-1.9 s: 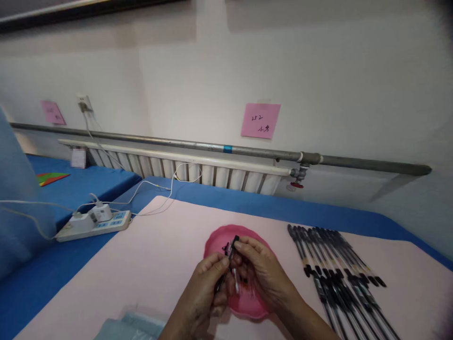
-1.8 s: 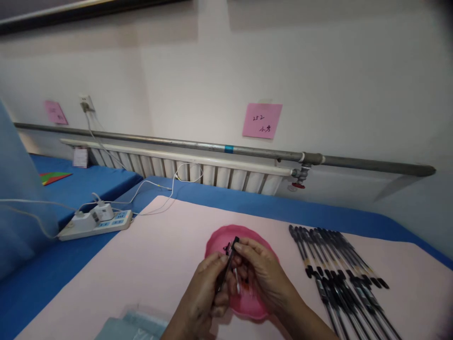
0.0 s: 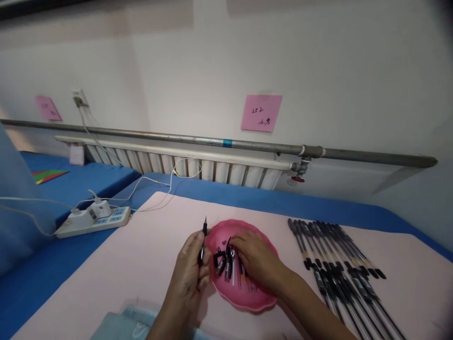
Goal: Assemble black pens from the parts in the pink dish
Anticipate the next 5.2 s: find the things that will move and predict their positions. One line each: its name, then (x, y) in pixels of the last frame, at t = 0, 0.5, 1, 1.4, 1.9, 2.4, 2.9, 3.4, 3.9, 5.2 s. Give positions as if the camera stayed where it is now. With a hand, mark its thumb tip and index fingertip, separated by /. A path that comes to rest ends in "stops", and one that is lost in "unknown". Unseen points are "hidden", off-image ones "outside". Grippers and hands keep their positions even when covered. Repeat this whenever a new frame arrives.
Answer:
black pen: (202, 247) (206, 249) (210, 250) (210, 251) (222, 264) (225, 265) (225, 264) (222, 265) (225, 262) (225, 262)
silver pen tip: hidden hidden hidden hidden (240, 228) (239, 240) (237, 237) (235, 238) (236, 234) (235, 234)
left hand: (205, 231)/(207, 241) (210, 233)/(208, 246) (211, 233)/(211, 246) (213, 234)/(211, 249) (226, 245)/(230, 254) (229, 249)/(231, 260) (227, 249)/(227, 262) (227, 249)/(227, 260) (230, 245)/(229, 257) (229, 246)/(229, 259)
right hand: (237, 247)/(229, 251) (233, 245)/(231, 255) (237, 246)/(236, 256) (239, 250)/(237, 259) (243, 226)/(238, 224) (240, 237)/(238, 226) (239, 237)/(238, 226) (236, 239)/(236, 230) (234, 237)/(226, 232) (235, 235)/(228, 230)

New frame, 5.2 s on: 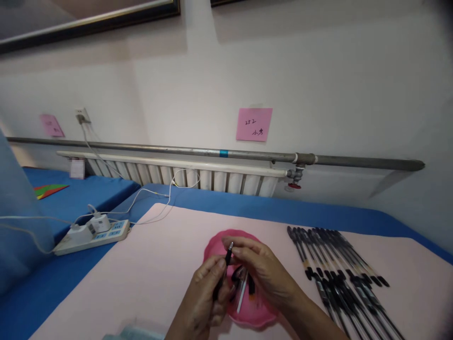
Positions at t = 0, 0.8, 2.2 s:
black pen: (222, 274) (206, 261) (200, 262)
silver pen tip: (231, 245) (212, 232) (200, 227)
left hand: (226, 257)/(227, 271) (209, 247)/(214, 257) (200, 245)/(205, 245)
right hand: (231, 246)/(225, 241) (244, 233)/(237, 232) (246, 258)/(241, 264)

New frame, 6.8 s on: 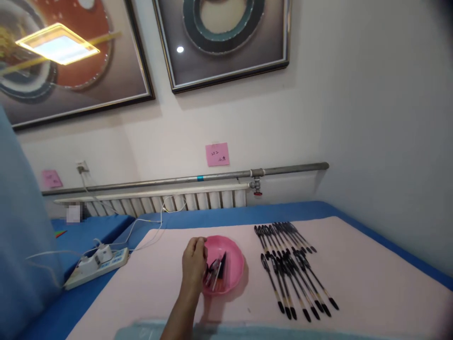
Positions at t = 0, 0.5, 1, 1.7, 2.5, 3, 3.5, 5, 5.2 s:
clear pen barrel: hidden hidden hidden hidden hidden (213, 246) (210, 255) stops
left hand: (203, 240)/(209, 243) (193, 249)/(197, 251) (213, 269)/(219, 272) (216, 275)/(218, 275) (215, 269)/(217, 268) (199, 239)/(196, 240) (196, 236)/(192, 237) (199, 235)/(195, 238) (203, 238)/(201, 241)

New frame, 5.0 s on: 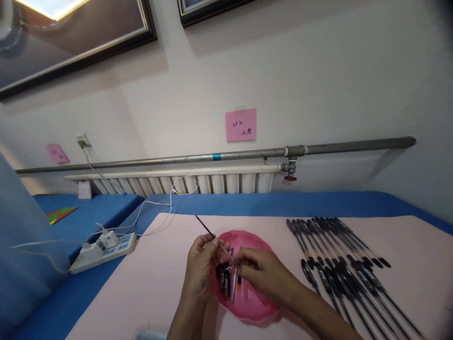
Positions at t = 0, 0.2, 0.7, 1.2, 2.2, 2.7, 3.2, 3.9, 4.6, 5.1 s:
black ink refill: (212, 234) (217, 237) (233, 223) (239, 247) (192, 235) (192, 236) (190, 238) (204, 238) stops
clear pen barrel: (238, 265) (237, 265) (239, 244) (242, 257) (196, 238) (196, 239) (193, 240) (208, 243) (205, 247) (206, 247)
clear and black pen cap: hidden hidden hidden hidden (227, 257) hidden hidden (233, 248) stops
left hand: (221, 237)/(214, 238) (227, 241)/(222, 243) (237, 242)/(249, 246) (239, 243)/(251, 248) (193, 231)/(193, 226) (192, 231)/(193, 226) (190, 232)/(190, 229) (207, 236)/(209, 231) stops
right hand: (241, 270)/(234, 272) (241, 269)/(233, 270) (246, 251)/(238, 250) (244, 253)/(236, 252) (251, 269)/(248, 278) (229, 266)/(226, 276) unknown

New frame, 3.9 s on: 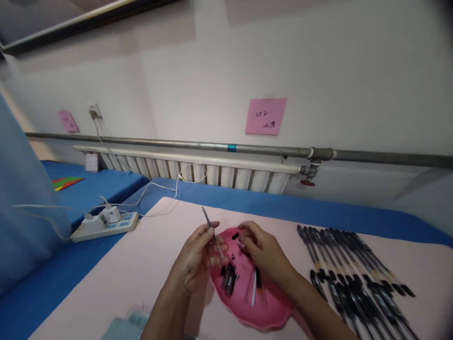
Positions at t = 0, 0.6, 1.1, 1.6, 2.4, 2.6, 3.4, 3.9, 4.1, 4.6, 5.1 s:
black ink refill: (212, 230) (209, 233) (210, 233) (213, 235) (247, 252) (246, 252) (243, 253) (241, 253) (238, 254) (218, 241) (220, 243)
clear pen barrel: (214, 236) (211, 240) (212, 240) (215, 242) (246, 259) (245, 259) (242, 258) (239, 260) (237, 260) (218, 248) (219, 250)
black rubber pen grip: hidden hidden hidden (224, 276) (258, 221) (257, 221) (250, 226) (245, 229) (241, 234) (218, 221) (220, 223)
left hand: (215, 228)/(217, 223) (212, 228)/(214, 222) (213, 229)/(216, 224) (215, 231)/(218, 226) (251, 260)/(257, 257) (251, 260)/(256, 256) (248, 255)/(255, 254) (247, 255)/(252, 256) (245, 252)/(249, 257) (227, 235)/(227, 237) (227, 238)/(228, 237)
right hand: (243, 235)/(236, 233) (244, 252)/(239, 260) (229, 268)/(225, 277) (236, 282)/(229, 280) (260, 218)/(259, 212) (260, 218)/(259, 212) (250, 227)/(247, 219) (245, 229)/(244, 219) (241, 233)/(241, 224) (251, 243)/(248, 247) (255, 273)/(248, 277)

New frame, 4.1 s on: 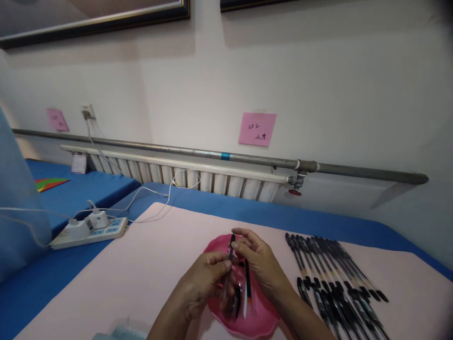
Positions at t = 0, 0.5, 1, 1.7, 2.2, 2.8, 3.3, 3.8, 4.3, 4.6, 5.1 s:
black ink refill: (229, 262) (210, 248) (212, 250) (214, 251) (217, 252) (231, 264) (232, 266) (231, 267) (232, 266) (233, 268) (237, 264)
clear pen barrel: (228, 267) (210, 255) (211, 258) (214, 258) (216, 258) (228, 267) (229, 269) (229, 270) (229, 269) (230, 271) (234, 270)
black rubber pen grip: (233, 241) (211, 228) (212, 230) (216, 231) (219, 232) (239, 250) (240, 254) (240, 255) (240, 253) (242, 256) (244, 253)
silver pen tip: hidden hidden hidden hidden hidden (248, 235) (250, 242) (249, 245) (247, 246) (249, 246) (250, 241)
left hand: (236, 259)/(239, 265) (219, 242)/(218, 244) (219, 245)/(220, 244) (219, 247)/(222, 247) (223, 251)/(226, 250) (235, 265)/(237, 275) (233, 268)/(234, 280) (234, 269)/(230, 282) (237, 262)/(234, 280) (235, 264)/(237, 282) (235, 265)/(244, 277)
right hand: (232, 240)/(233, 231) (242, 250)/(239, 254) (245, 281)/(239, 285) (246, 278)/(242, 286) (238, 267)/(229, 268) (254, 234)/(246, 235) (257, 241)/(246, 242) (255, 242)/(245, 246) (250, 244)/(248, 243) (252, 248)/(249, 245) (252, 243)/(249, 232)

